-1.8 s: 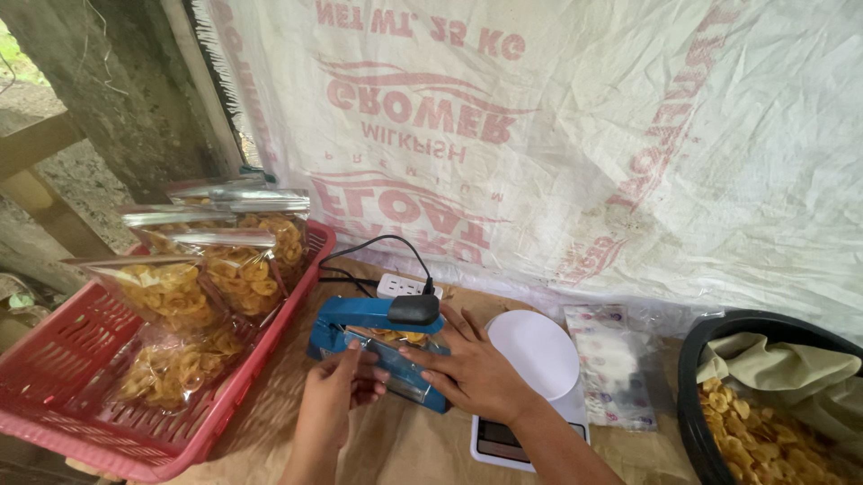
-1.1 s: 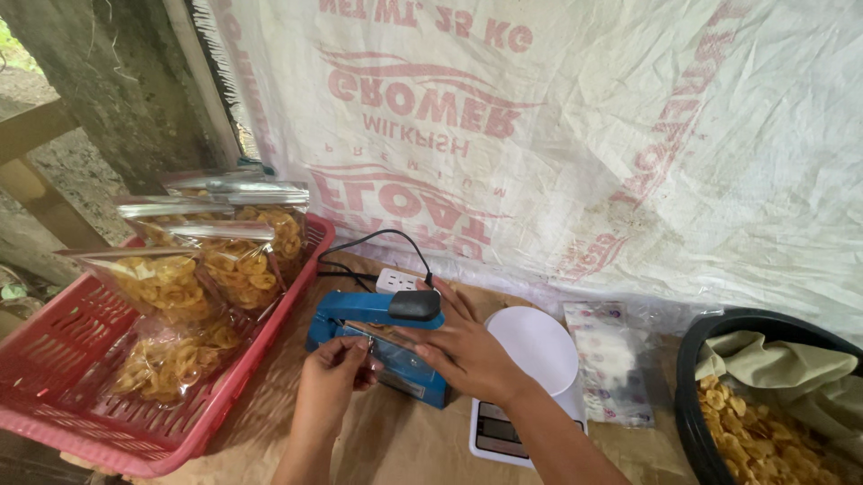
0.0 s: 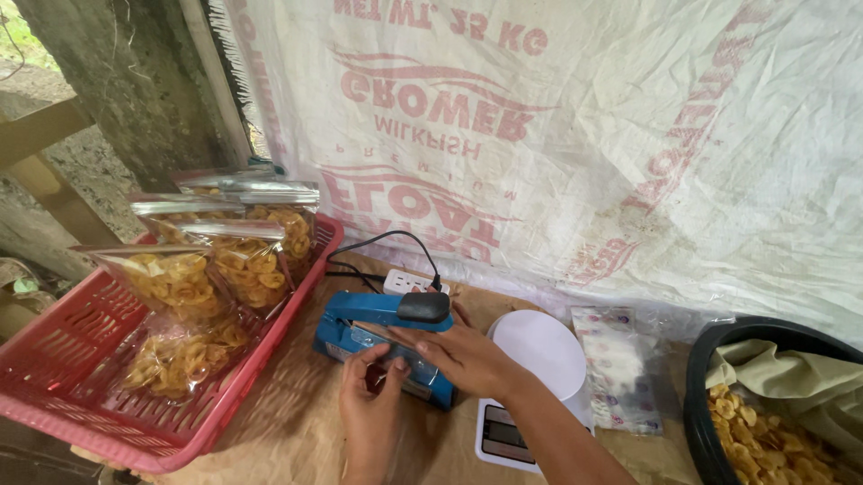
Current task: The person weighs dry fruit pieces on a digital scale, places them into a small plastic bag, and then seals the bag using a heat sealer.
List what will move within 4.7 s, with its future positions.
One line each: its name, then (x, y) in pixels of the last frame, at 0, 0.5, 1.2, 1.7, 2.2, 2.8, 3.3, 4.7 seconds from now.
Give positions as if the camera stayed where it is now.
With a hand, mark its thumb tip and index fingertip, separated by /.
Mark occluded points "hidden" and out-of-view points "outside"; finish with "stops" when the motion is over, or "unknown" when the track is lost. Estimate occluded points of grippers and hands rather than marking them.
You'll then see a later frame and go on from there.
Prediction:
left hand: (401, 363)/(389, 348) (403, 367)/(383, 346) (400, 364)/(374, 341) (398, 364)/(372, 340) (401, 366)/(373, 339) (399, 363)/(375, 338) (400, 365)/(373, 339) (398, 367)/(380, 345)
right hand: (423, 343)/(393, 331) (423, 352)/(397, 331) (429, 357)/(403, 331) (444, 335)/(435, 329) (432, 347)/(419, 315) (438, 358)/(425, 325) (442, 361)/(427, 330) (451, 353)/(430, 333)

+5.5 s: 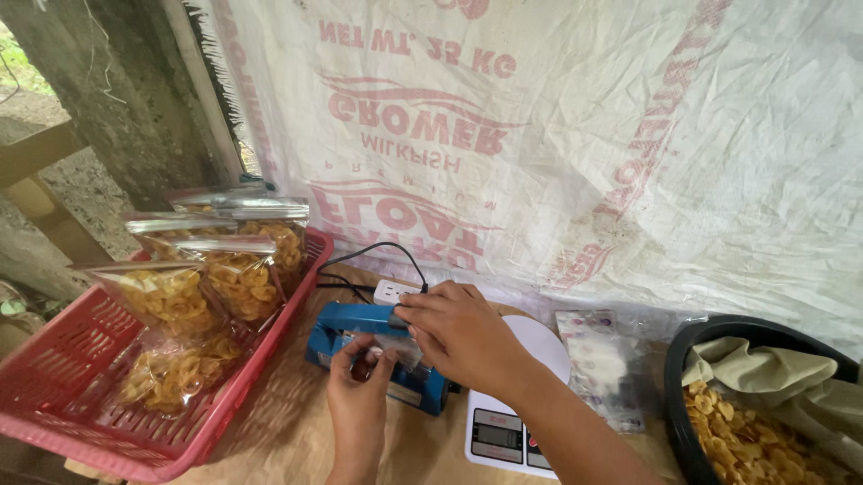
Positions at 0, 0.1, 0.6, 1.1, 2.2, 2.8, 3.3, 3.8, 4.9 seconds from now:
small clear bag of banana chips: (388, 346) (388, 347) (383, 351) (379, 353) (380, 348) (382, 350) (444, 345) (550, 350) (471, 396)
left hand: (389, 354)/(373, 341) (387, 352)/(369, 340) (388, 360)/(366, 346) (390, 361)/(362, 345) (385, 354)/(391, 361) (388, 356)/(395, 363) (437, 339)/(440, 353) (543, 313)/(532, 296) (442, 388)/(454, 378)
right hand: (418, 336)/(400, 316) (415, 336)/(397, 315) (420, 351)/(403, 323) (428, 364)/(411, 338) (449, 365)/(415, 336) (451, 370)/(415, 338) (499, 356)/(476, 290) (551, 356)/(540, 328) (556, 403)/(516, 373)

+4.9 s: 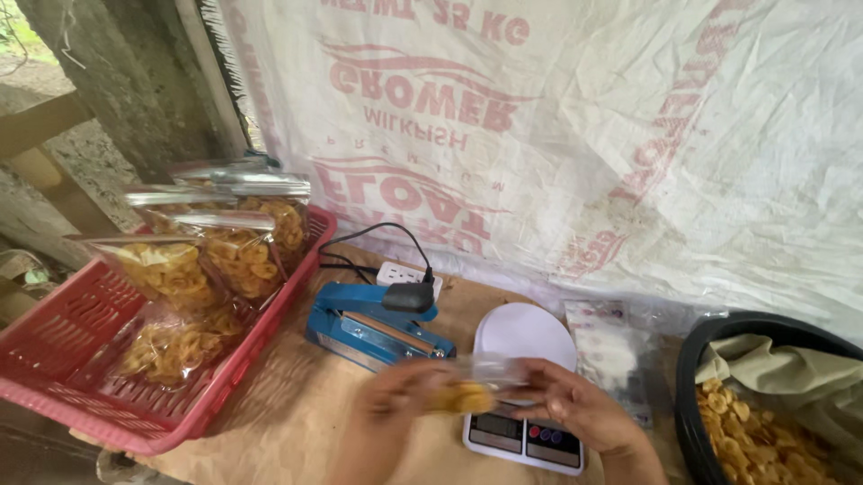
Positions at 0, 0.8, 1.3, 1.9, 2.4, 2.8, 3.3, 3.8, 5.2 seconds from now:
small clear plastic bag: hidden (599, 342) (575, 346) (558, 350) (556, 345) (564, 367) (599, 353) (664, 344) (633, 364)
left hand: (434, 381)/(447, 371) (479, 365)/(475, 335) (544, 325)/(550, 300) (555, 332)/(548, 340) (555, 330)/(541, 336) (571, 362)/(559, 360) (579, 345)/(587, 335) (644, 340)/(662, 333) (651, 381)/(638, 350)
right hand: (552, 399)/(514, 366) (590, 357)/(604, 340) (617, 352)/(597, 350) (609, 362)/(597, 331) (617, 348)/(634, 340) (579, 352)/(589, 338) (625, 356)/(617, 333) (791, 448)/(785, 419) (652, 359)/(637, 334)

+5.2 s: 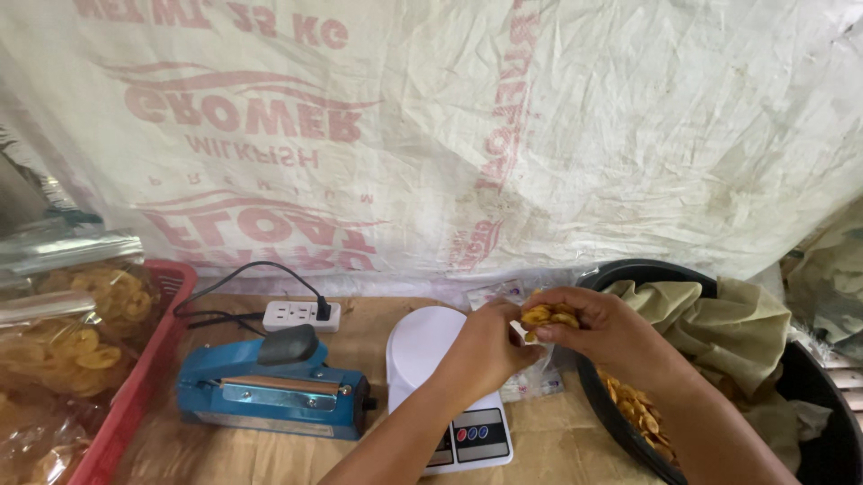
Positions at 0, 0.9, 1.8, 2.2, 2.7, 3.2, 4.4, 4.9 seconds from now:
small clear plastic bag: (527, 339) (508, 319) (515, 330) (505, 325) (503, 320) (507, 327) (521, 348) (503, 338)
handful of banana chips: (547, 317) (518, 305) (517, 338) hidden hidden hidden hidden hidden
handful of banana chips: hidden hidden hidden hidden hidden hidden (582, 313) (526, 301)
left hand: (544, 353)/(529, 324) (522, 326)/(507, 291) (515, 335)/(521, 297) (506, 329)/(507, 294) (502, 322)/(502, 286) (511, 328)/(511, 291) (524, 349)/(528, 315) (516, 335)/(511, 298)
right hand: (542, 330)/(525, 309) (526, 305)/(520, 277) (547, 337)/(533, 322) (570, 325)/(536, 307) (655, 418)/(639, 386) (666, 445)/(656, 386) (591, 315)/(581, 289) (533, 312)/(523, 287)

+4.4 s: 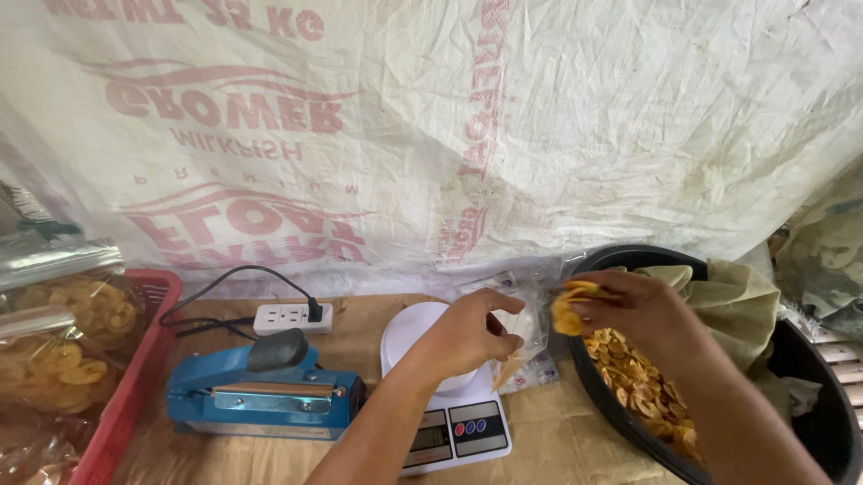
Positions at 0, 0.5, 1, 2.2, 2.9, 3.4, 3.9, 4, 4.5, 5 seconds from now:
small clear plastic bag: (512, 344) (494, 334) (496, 341) (479, 324) stops
handful of banana chips: (572, 306) (515, 296) (510, 324) hidden hidden hidden hidden hidden hidden hidden
left hand: (516, 345)/(518, 310) (506, 331)/(500, 294) (501, 335)/(501, 299) (469, 320)/(484, 292) (470, 321)/(485, 292) (472, 319)/(487, 290) (472, 321)/(486, 293) stops
right hand: (580, 307)/(570, 283) (522, 307)/(512, 283) (530, 330)/(495, 297) (635, 407)/(607, 369) (652, 391)/(631, 360) (653, 413)/(636, 361) (630, 374)/(635, 341) (620, 383)/(622, 355) (638, 362)/(637, 349) (625, 356)/(624, 341)

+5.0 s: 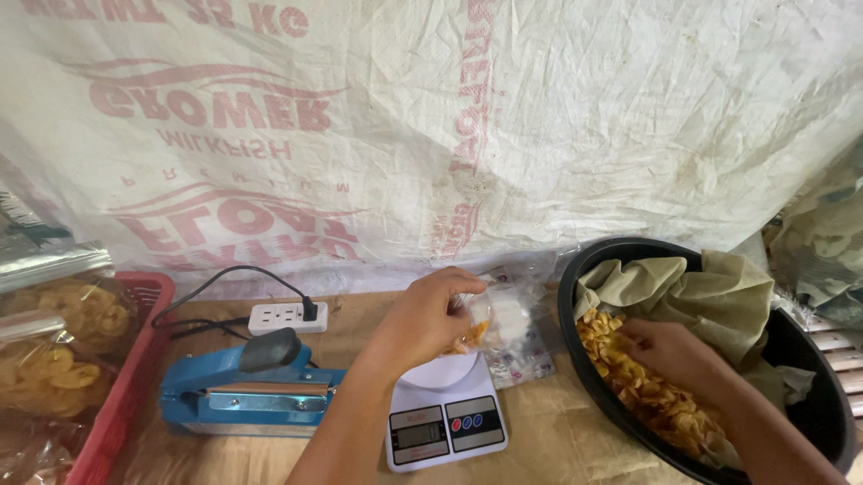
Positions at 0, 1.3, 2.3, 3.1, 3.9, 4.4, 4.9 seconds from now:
small clear plastic bag: (472, 323) (475, 344) (467, 317) (446, 349) (429, 355) stops
left hand: (465, 318)/(481, 291) (461, 332)/(491, 303) (435, 298)/(455, 292) (416, 369)/(439, 357) (399, 410)/(413, 400) (411, 417)/(428, 396) (398, 407)/(417, 388)
right hand: (620, 346)/(618, 332) (493, 319)/(478, 303) (491, 303)/(495, 304) (493, 374)/(464, 355) (535, 397)/(525, 386) (637, 366)/(639, 355) (592, 365)/(595, 354)

